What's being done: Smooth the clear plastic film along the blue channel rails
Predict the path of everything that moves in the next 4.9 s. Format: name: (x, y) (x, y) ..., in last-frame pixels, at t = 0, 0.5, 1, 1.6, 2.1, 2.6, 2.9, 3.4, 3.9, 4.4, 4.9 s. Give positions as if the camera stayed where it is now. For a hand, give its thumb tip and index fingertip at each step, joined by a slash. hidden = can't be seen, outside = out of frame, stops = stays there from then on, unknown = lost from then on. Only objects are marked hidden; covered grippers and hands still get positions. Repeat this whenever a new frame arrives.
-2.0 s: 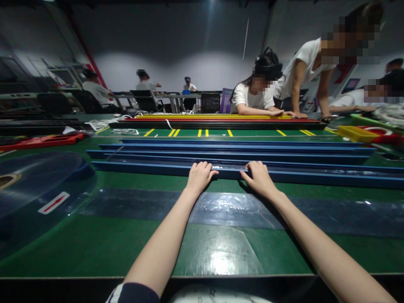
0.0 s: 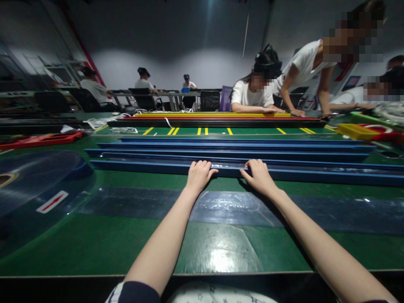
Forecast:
blue channel rail: (243, 170) (244, 171) (254, 173) (253, 174) (252, 175) (250, 173) (256, 173) (264, 174) stops
right hand: (241, 170)/(246, 171) (245, 169)/(247, 171) (258, 172)/(263, 174) (240, 173)/(240, 172) (236, 172)/(239, 173) (236, 172)/(241, 172) (246, 173)/(251, 173) (252, 173)/(257, 173) (252, 173)/(256, 173) (252, 173)/(256, 173) (244, 171)/(244, 171)

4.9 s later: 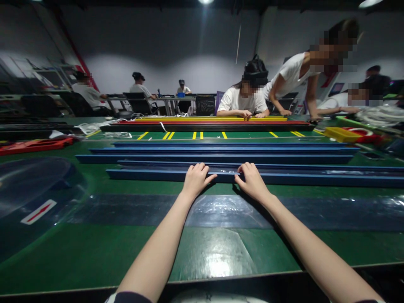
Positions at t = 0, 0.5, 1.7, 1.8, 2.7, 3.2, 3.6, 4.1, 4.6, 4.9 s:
blue channel rail: (256, 175) (256, 176) (258, 176) (257, 176) (268, 177) stops
right hand: (238, 175)/(238, 175) (233, 175)/(238, 175) (233, 175)/(238, 176) (233, 175)/(238, 176) (249, 176)/(254, 176) (242, 177)/(246, 177) stops

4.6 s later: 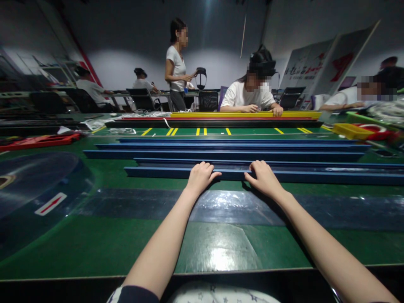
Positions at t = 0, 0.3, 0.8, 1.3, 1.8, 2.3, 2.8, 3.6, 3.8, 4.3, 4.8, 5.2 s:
left hand: (221, 174)/(212, 174) (221, 174)/(212, 174) (221, 174)/(211, 174) (221, 174)/(212, 173) (221, 174)/(212, 173) (212, 176)/(205, 171) (202, 174)/(196, 172) stops
right hand: (246, 173)/(250, 174) (246, 173)/(251, 174) (246, 173)/(251, 173) (246, 173)/(251, 173) (246, 173)/(250, 173) (233, 173)/(235, 172) (227, 173)/(231, 174) stops

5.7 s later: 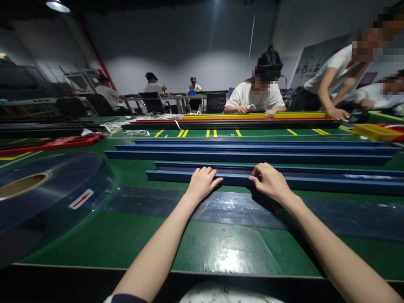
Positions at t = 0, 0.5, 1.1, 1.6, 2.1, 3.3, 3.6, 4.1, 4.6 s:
blue channel rail: (287, 181) (288, 183) (288, 182) (292, 184) (293, 186) (282, 187) stops
left hand: (222, 179)/(215, 176) (225, 182)/(219, 178) (224, 181)/(220, 178) (223, 181)/(217, 178) (224, 183)/(216, 181) (193, 172)/(192, 179) (181, 170)/(183, 177) (172, 170)/(175, 176) (169, 171)/(171, 176)
right hand: (252, 177)/(256, 179) (258, 180)/(260, 179) (239, 180)/(240, 180) (246, 182)/(247, 181) (249, 183)/(250, 183) (226, 179)/(233, 183) (217, 173)/(220, 176) stops

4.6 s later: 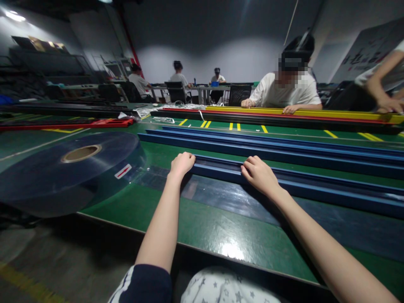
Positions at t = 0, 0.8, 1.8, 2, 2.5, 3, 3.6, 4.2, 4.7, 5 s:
blue channel rail: (316, 188) (317, 189) (328, 190) (332, 190) (338, 192) (311, 184) (283, 176) (275, 171) (265, 169) (259, 168)
left hand: (193, 158)/(194, 163) (194, 157)/(196, 161) (233, 161)/(230, 160) (258, 165)/(255, 165) (279, 171)/(272, 171) (245, 162)/(245, 161) (213, 153)/(215, 152) (252, 156)/(247, 156) (224, 151)/(225, 150) (210, 148)/(212, 148)
right hand: (242, 167)/(244, 172) (242, 167)/(244, 173) (294, 172)/(283, 169) (302, 170)/(295, 171) (305, 173)/(296, 172) (285, 167)/(281, 168) (296, 166)/(295, 170) (274, 158)/(274, 163) (246, 153)/(248, 157) (261, 155)/(264, 160)

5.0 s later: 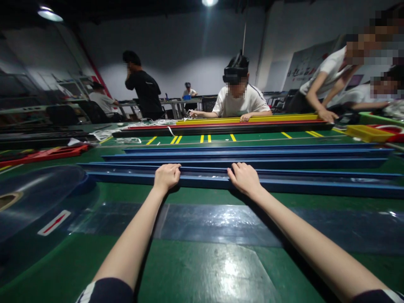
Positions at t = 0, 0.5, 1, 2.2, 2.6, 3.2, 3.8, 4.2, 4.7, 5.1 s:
blue channel rail: (230, 180) (221, 177) (222, 174) (231, 168) stops
blue channel rail: (235, 163) (235, 163) (233, 163) (234, 158) (235, 155) (232, 154) stops
blue channel rail: (242, 152) (242, 152) (242, 152) (239, 147) (240, 146) (238, 145) (235, 146) (235, 145) (235, 144) (220, 132)
left hand: (178, 169)/(182, 167) (179, 168)/(182, 165) (192, 165)/(194, 158) (211, 159)/(212, 153) (212, 157)/(214, 152) (214, 154)/(215, 149) (210, 144)/(208, 141) (213, 143)/(209, 142) (212, 144)/(207, 138) (211, 131)/(202, 122)
right hand: (228, 169)/(233, 172) (233, 168)/(238, 169) (249, 165)/(249, 162) (260, 160)/(256, 154) (257, 159)/(255, 153) (256, 156)/(255, 152) (238, 143)/(239, 139) (234, 143)/(237, 141) (233, 143)/(240, 141) (237, 133)/(244, 129)

